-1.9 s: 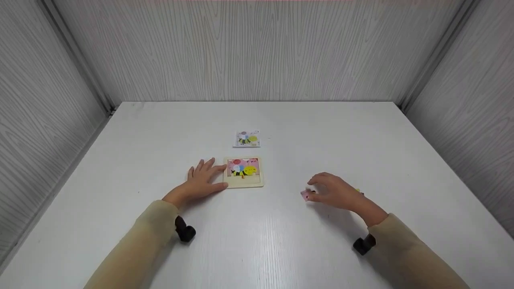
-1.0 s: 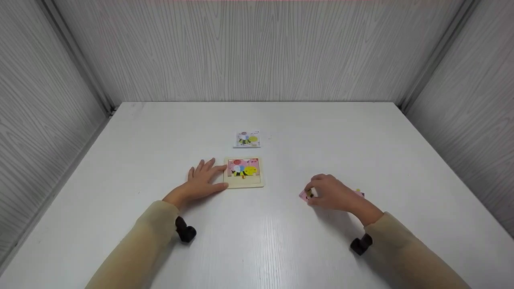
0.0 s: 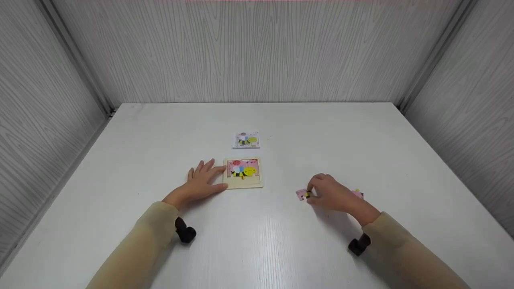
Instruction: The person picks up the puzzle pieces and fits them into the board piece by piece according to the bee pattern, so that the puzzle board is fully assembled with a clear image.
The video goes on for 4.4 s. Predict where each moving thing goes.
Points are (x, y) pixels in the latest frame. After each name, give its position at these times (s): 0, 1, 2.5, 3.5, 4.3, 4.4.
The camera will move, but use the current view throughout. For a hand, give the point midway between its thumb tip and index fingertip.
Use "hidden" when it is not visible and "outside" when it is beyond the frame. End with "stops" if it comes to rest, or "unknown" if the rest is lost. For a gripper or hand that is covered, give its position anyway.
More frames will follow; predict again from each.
pink corner puzzle piece with bee tail: (304, 194) (304, 195) (267, 187) (243, 182) (237, 181) (236, 181)
right hand: (305, 193) (303, 193) (266, 184) (243, 177) (235, 176) (234, 176)

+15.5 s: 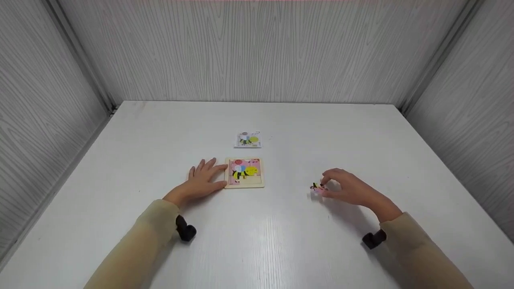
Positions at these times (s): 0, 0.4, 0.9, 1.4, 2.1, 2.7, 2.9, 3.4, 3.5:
pink edge puzzle piece with bee stripes: (319, 189) (306, 187) (291, 182) (276, 179) (251, 178) (245, 179) (245, 179) (244, 180) hidden
right hand: (318, 187) (306, 185) (292, 181) (276, 178) (250, 173) (245, 176) stops

